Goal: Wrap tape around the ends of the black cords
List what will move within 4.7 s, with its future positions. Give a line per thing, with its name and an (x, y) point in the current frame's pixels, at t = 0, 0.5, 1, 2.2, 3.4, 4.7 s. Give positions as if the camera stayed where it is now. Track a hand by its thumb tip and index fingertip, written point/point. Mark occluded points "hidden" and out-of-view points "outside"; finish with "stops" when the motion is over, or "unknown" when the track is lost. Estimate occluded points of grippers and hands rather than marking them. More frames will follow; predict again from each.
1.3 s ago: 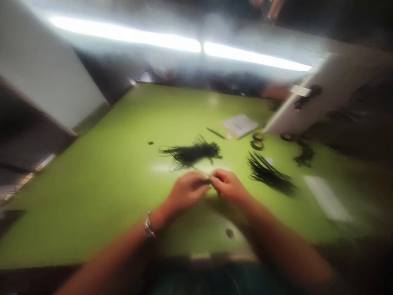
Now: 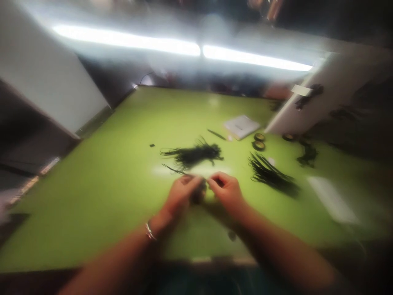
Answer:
thin black cord: (190, 175) (188, 177) (192, 177) (192, 180) (195, 185) (202, 182)
black tape roll: (198, 194) (198, 193) (199, 199) (197, 194) (212, 192) hidden
left hand: (204, 177)/(205, 184) (204, 175)/(204, 185) (205, 177)/(200, 194) (206, 179)/(201, 190) (204, 184)/(205, 188) (207, 188)/(208, 184)
right hand: (208, 180)/(209, 186) (209, 178)/(209, 177) (209, 189)/(201, 188) (210, 184)/(206, 185) (208, 185)/(208, 192) (210, 185)/(212, 192)

